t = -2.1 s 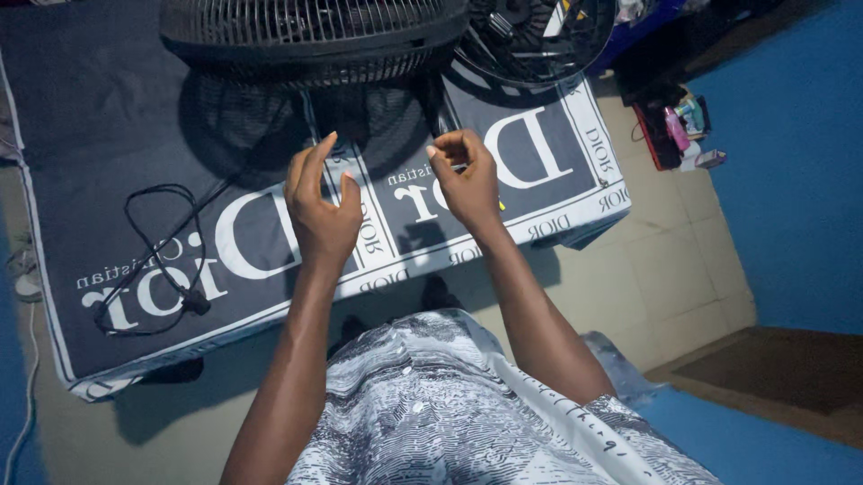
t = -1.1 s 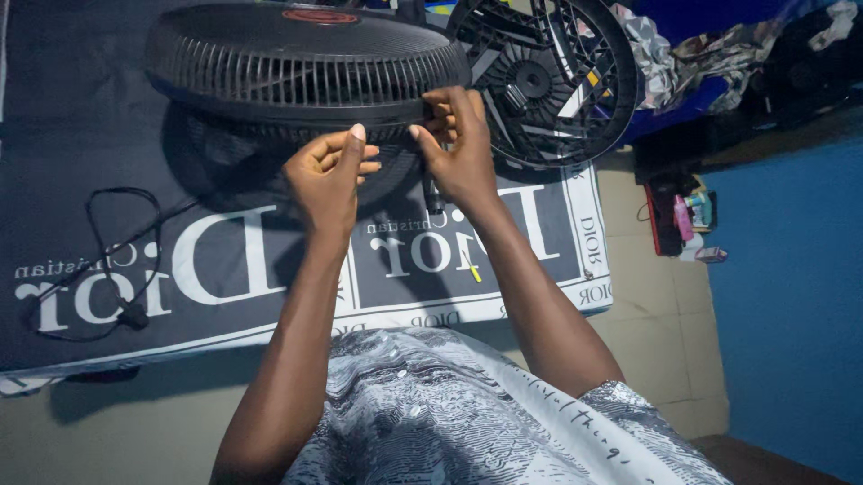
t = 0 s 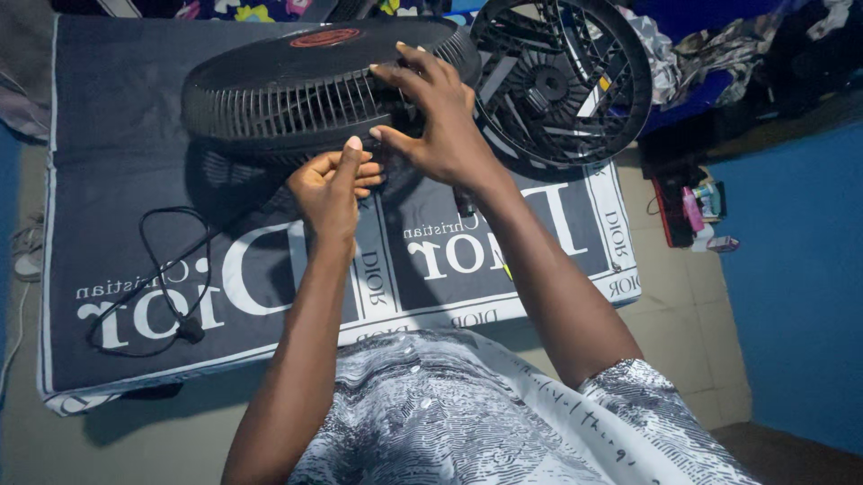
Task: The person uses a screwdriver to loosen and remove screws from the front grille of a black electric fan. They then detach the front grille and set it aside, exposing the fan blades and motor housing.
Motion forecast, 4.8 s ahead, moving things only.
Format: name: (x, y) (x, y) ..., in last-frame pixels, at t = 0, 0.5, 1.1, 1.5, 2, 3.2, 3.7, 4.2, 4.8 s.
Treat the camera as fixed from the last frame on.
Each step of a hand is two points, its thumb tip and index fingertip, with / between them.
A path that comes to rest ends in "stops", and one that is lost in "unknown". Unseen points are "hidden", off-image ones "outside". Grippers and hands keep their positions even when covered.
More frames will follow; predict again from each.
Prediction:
black front fan grille with orange badge: (330, 73) (319, 78) (325, 78) (322, 81) (321, 83) (363, 94) stops
black fan head with blades and rear guard: (330, 137) (324, 141) (324, 142) (327, 144) (333, 146) (356, 149) stops
small yellow-handled screwdriver: (507, 268) (507, 268) (507, 268) (507, 268) (507, 268) (507, 268) (507, 268) (485, 252) (470, 240)
left hand: (356, 140)/(366, 157) (360, 141)/(372, 159) (354, 141)/(372, 159) (361, 143)/(376, 163) (296, 145)/(304, 168) (313, 152)/(248, 161) (344, 187)/(302, 188) (464, 246)/(425, 218) (435, 243)/(413, 218)
right hand: (378, 140)/(377, 71) (384, 135)/(372, 68) (385, 138)/(373, 74) (394, 128)/(366, 69) (389, 134)/(382, 75) (541, 207)/(551, 197) (532, 248)/(539, 243) (484, 257)/(494, 251) (479, 246)/(485, 244)

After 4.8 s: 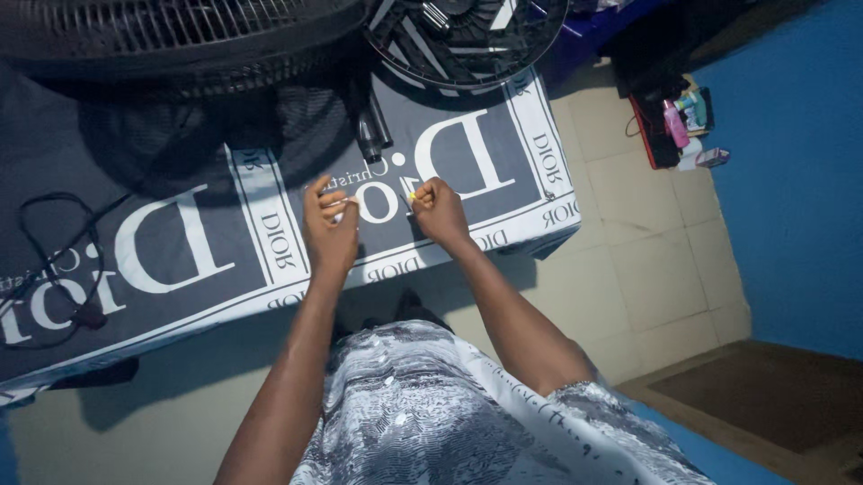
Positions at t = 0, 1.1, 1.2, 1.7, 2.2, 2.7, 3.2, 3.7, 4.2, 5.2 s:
black front fan grille with orange badge: (182, 20) (182, 20) (182, 20) (182, 20) (182, 20) outside outside outside outside outside
black fan head with blades and rear guard: (196, 81) (196, 81) (196, 81) (196, 81) (196, 81) (137, 19) (127, 33) (145, 38) (152, 32) (154, 35)
small yellow-handled screwdriver: (411, 197) (204, 35) (194, 33) (162, 26) (160, 51) (166, 51) (134, 61) (117, 67) (140, 54) (113, 45)
left hand: (353, 200)/(327, 175) (175, 47)/outside (184, 57)/outside (192, 61)/outside (180, 52)/(201, 75) (181, 54)/(213, 72) (140, 52)/(176, 78) (129, 70)/(167, 86) (153, 66)/(186, 85) (121, 46)/(155, 68)
right hand: (413, 200)/(420, 199) (224, 54)/(232, 54) (213, 49)/(221, 49) (183, 44)/(188, 33) (169, 75)/(165, 65) (191, 24)/outside (185, 29)/outside (197, 28)/outside (221, 21)/outside (229, 26)/outside

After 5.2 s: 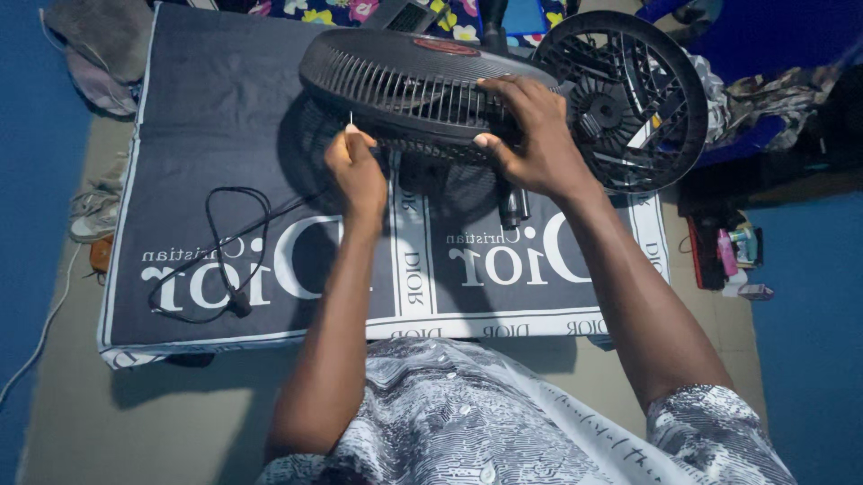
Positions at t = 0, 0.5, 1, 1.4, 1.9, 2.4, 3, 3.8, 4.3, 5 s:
black front fan grille with orange badge: (431, 78) (433, 79) (436, 77) (438, 76) (445, 76) (443, 79) (429, 78) (425, 82) (448, 111) (448, 111)
black fan head with blades and rear guard: (426, 144) (425, 143) (428, 143) (430, 141) (438, 143) (435, 145) (420, 143) (425, 150) (477, 187) (477, 187)
small yellow-handled screwdriver: (352, 127) (342, 125) (322, 119) (322, 114) (329, 109) (325, 107) (356, 178) (439, 200) (530, 247) (597, 281)
left hand: (353, 127)/(368, 145) (342, 120)/(357, 145) (324, 124)/(339, 143) (320, 124)/(332, 143) (326, 120)/(332, 134) (326, 107)/(335, 122) (355, 178)/(368, 196) (439, 205)/(448, 209) (532, 234)/(542, 236) (605, 273)/(609, 266)
right hand: (477, 143)/(484, 85) (482, 145)/(489, 84) (482, 144)/(491, 84) (488, 145)/(497, 84) (502, 139)/(511, 80) (503, 142)/(512, 85) (490, 130)/(498, 85) (520, 134)/(529, 95) (579, 225)/(582, 222) (590, 290)/(591, 289)

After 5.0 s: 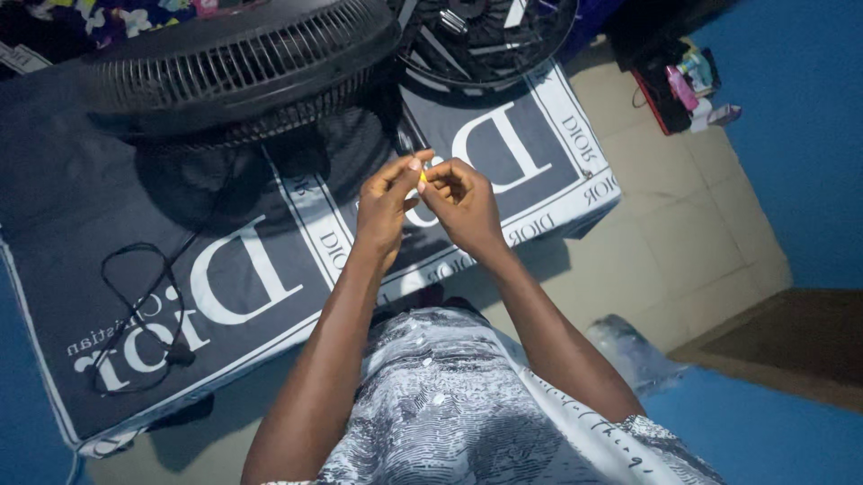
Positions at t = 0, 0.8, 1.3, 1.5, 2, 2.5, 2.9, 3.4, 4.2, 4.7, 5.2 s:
black front fan grille with orange badge: (243, 54) (243, 54) (243, 54) (243, 54) (243, 54) (243, 54) (243, 54) (243, 54) outside outside (221, 15)
black fan head with blades and rear guard: (256, 128) (256, 128) (256, 128) (256, 128) (256, 128) (256, 128) (256, 128) (256, 128) (219, 66) (204, 63) (204, 58)
small yellow-handled screwdriver: (422, 174) (423, 204) (459, 197) (480, 191) (467, 190) (465, 194) (477, 192) (475, 178) (470, 150) stops
left hand: (418, 163)/(432, 154) (412, 187)/(417, 171) (456, 185)/(455, 176) (453, 189)/(450, 175) (439, 204)/(435, 191) (428, 219)/(426, 203) (416, 219)/(412, 204) (317, 192)/(311, 176) (64, 3)/(16, 42) (107, 23)/(46, 42) (135, 80)/(90, 84)
right hand: (419, 186)/(424, 184) (431, 217)/(429, 212) (461, 214)/(464, 211) (477, 202)/(483, 200) (468, 201)/(476, 198) (464, 204)/(476, 198) (474, 201)/(487, 195) (453, 148)/(463, 149) outside outside (347, 6)/outside

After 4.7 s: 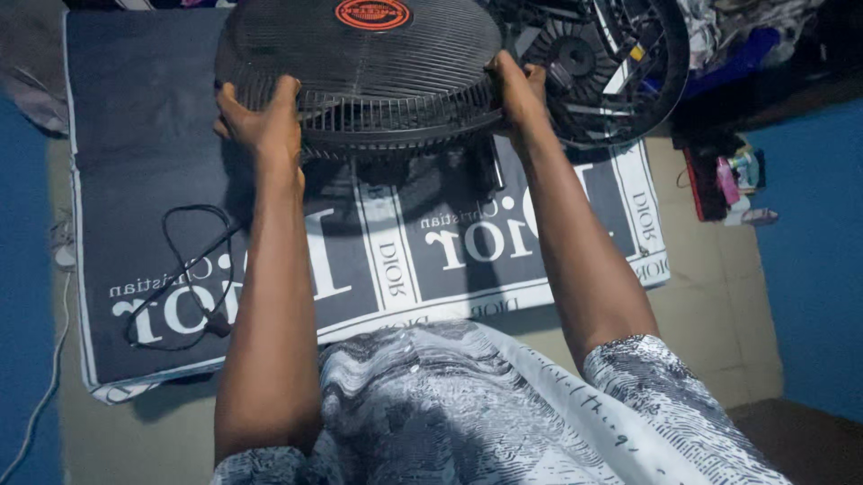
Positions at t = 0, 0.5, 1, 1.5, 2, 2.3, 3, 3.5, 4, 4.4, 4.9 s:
black front fan grille with orange badge: (361, 57) (376, 88) (419, 138) (436, 155) (433, 158) (426, 156) (418, 120) (480, 113) (595, 76) (642, 76) (702, 67)
black fan head with blades and rear guard: (367, 137) (375, 138) (410, 170) (425, 181) (438, 152) stops
left hand: (291, 83)/(226, 82) (296, 134)/(247, 122) (326, 188)/(281, 159) (329, 201)/(287, 185) (331, 209)/(287, 212) (331, 217)/(285, 223) (311, 194)/(284, 187) (356, 157)/(304, 140) (518, 156)/(465, 149) (572, 134)/(511, 120) (605, 113)/(568, 91)
right hand: (498, 59)/(516, 64) (501, 108)/(533, 102) (518, 202)/(557, 189) (517, 231)/(554, 217) (526, 215)/(557, 207) (529, 185)/(562, 176) (544, 143)/(553, 135) (597, 155)/(593, 152) (647, 143)/(651, 158) (672, 143)/(669, 150) (750, 141)/(749, 145)

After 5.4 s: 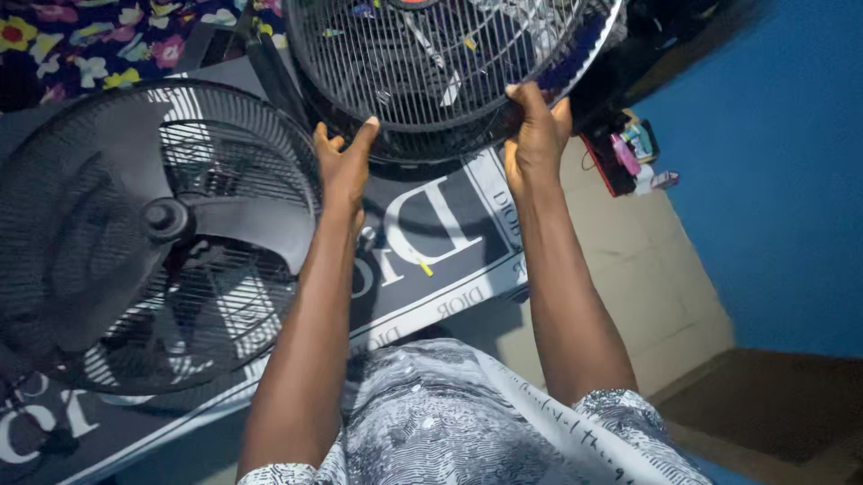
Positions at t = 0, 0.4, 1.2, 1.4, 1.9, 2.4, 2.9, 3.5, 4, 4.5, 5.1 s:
black front fan grille with orange badge: (445, 47) (492, 31) (405, 34) (411, 42) (389, 41) (392, 51) (400, 52) (416, 62) stops
left hand: (373, 122)/(320, 122) (434, 59)/(393, 41) (391, 109)/(384, 92) (391, 121)/(395, 118) (377, 160)/(347, 154) (385, 166)/(352, 150) (380, 173)/(347, 151) (343, 199)/(307, 163) (230, 269)/(202, 243) (190, 277)/(159, 255) (114, 258)/(90, 236)
right hand: (515, 90)/(536, 74) (517, 50)/(574, 9) (503, 90)/(504, 99) (483, 114)/(477, 120) (442, 116)/(447, 113) (443, 123)/(450, 110) (449, 129)/(473, 118) (422, 149)/(449, 135) (335, 203)/(349, 182) (290, 228)/(293, 210) (290, 213)/(296, 176)

